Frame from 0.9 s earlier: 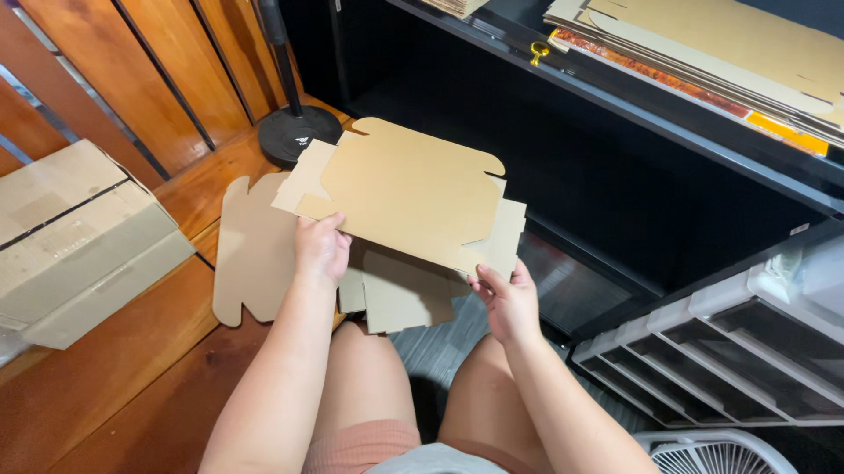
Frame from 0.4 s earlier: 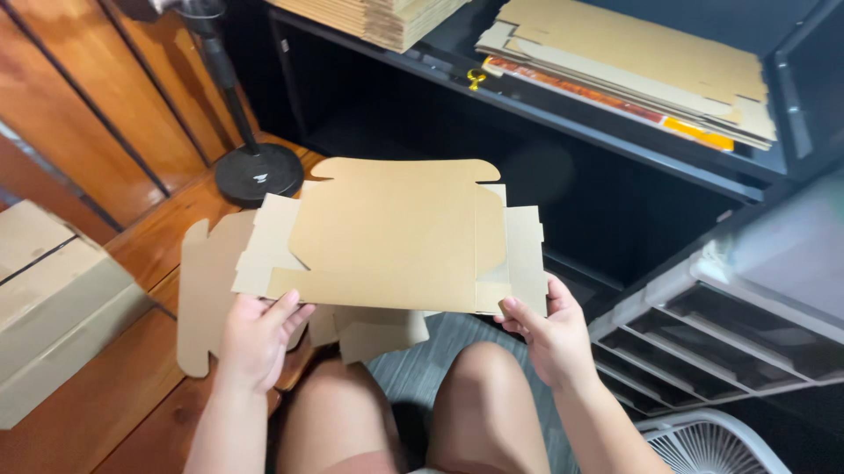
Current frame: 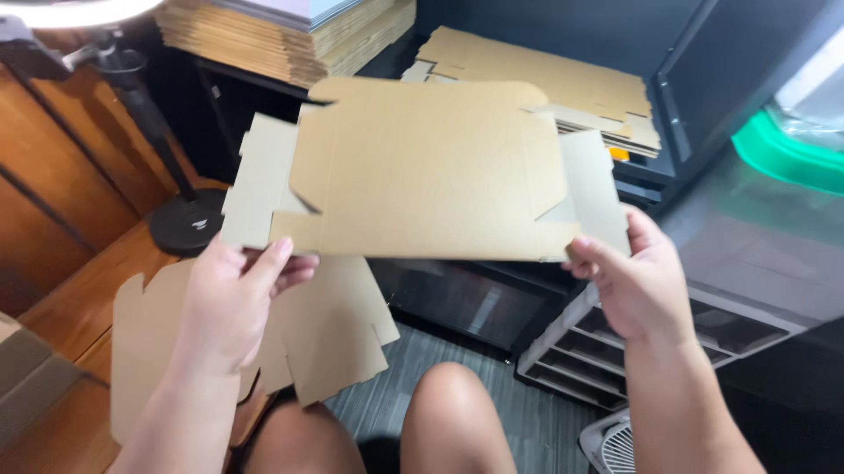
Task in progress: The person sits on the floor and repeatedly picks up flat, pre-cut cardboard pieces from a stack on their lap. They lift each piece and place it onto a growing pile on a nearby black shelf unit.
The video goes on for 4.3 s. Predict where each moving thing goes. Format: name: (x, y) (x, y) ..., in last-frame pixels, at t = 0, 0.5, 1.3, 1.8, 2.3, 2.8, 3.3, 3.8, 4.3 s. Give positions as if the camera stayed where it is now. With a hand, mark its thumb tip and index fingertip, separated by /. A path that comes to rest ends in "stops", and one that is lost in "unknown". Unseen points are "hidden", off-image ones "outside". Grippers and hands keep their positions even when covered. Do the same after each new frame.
flat die-cut cardboard box blank: (425, 174) (515, 63) (526, 75) (524, 84) (523, 91) stops
flat die-cut cardboard box blank: (270, 340) (270, 340) (270, 340) (270, 340) (270, 340) (270, 340) (270, 340) (234, 320) (222, 323)
left hand: (286, 241)/(298, 227) (392, 76)/(382, 83) (428, 67)/(419, 71) (425, 80)/(410, 88) (409, 83)/(358, 79) (282, 255)/(244, 233) (150, 402)/(113, 402) (152, 423)/(98, 424) (152, 430)/(100, 426)
right hand: (579, 241)/(591, 221) (634, 122)/(662, 97) (625, 119)/(638, 106) (626, 126)/(634, 118) (619, 108)/(644, 110) (438, 250)/(435, 234) (397, 305)/(394, 300) (376, 324)/(388, 322) (371, 327)/(390, 328)

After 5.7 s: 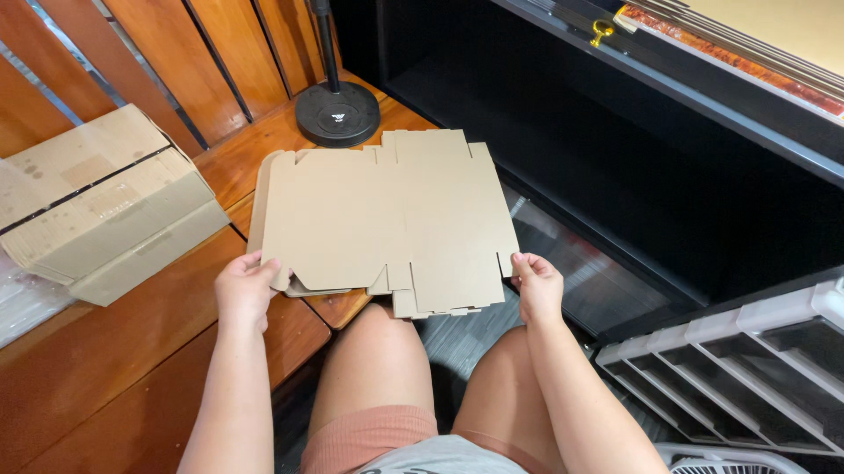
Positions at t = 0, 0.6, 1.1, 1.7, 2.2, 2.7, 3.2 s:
flat die-cut cardboard box blank: (392, 220) (418, 215) (420, 214) (421, 203) (383, 204) (370, 210) (381, 216)
left hand: (281, 261)/(264, 254) (310, 257)/(294, 250) (322, 260)/(299, 244) (325, 259)/(302, 241) (314, 252)/(303, 242) (309, 254)/(302, 245) (332, 230)/(327, 226)
right hand: (514, 253)/(516, 257) (543, 253)/(540, 253) (575, 250)/(549, 251) (568, 220)/(518, 207) (430, 229)/(427, 220) (430, 251)/(440, 230) (450, 255)/(451, 228)

